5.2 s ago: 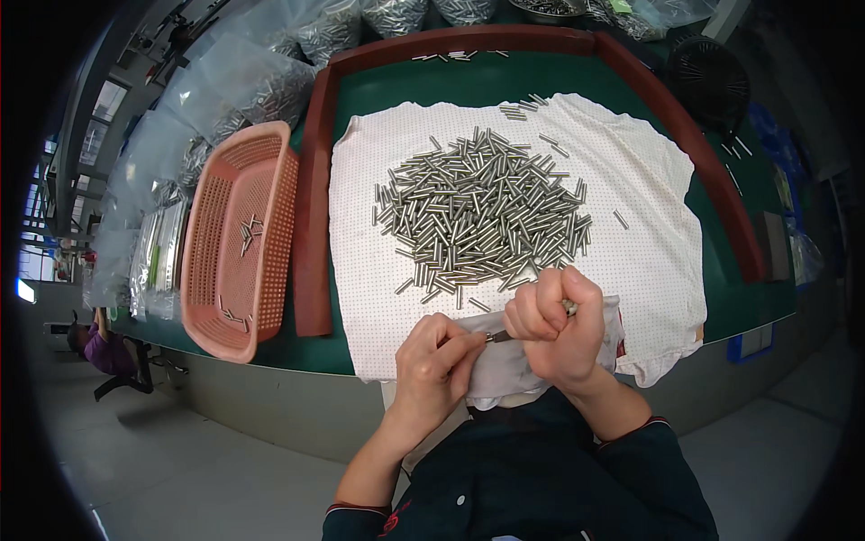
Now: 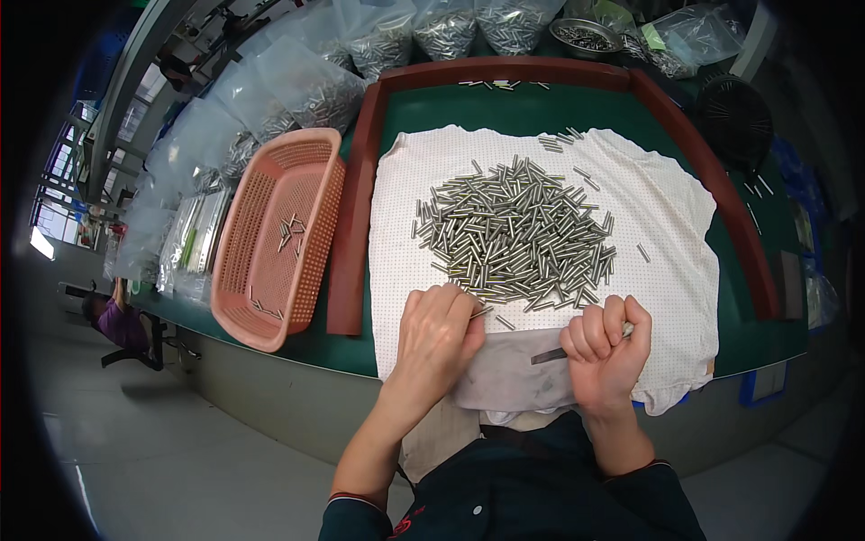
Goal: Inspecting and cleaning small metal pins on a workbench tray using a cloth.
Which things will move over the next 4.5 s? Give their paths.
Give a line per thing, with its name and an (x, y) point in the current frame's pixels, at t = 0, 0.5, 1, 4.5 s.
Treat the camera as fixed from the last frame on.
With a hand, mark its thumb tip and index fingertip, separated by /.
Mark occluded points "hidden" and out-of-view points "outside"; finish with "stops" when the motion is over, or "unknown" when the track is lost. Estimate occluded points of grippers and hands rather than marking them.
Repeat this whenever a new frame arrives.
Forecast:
left hand: (469, 321)/(467, 318) (477, 319)/(479, 311) (468, 325)/(468, 317) (420, 300)/(420, 291)

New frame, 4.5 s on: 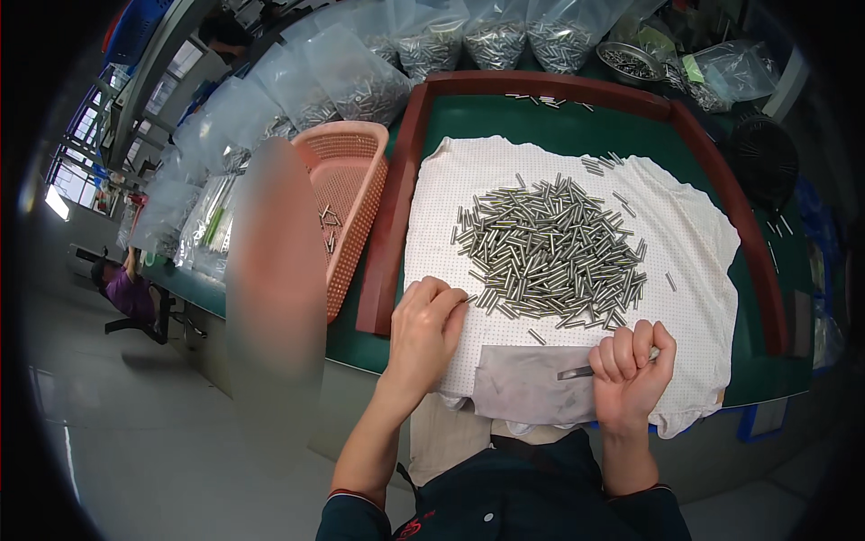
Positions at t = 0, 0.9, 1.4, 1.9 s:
left hand: (455, 307)/(456, 298) (475, 294)/(474, 288) (471, 324)/(477, 314) (461, 314)/(467, 304)

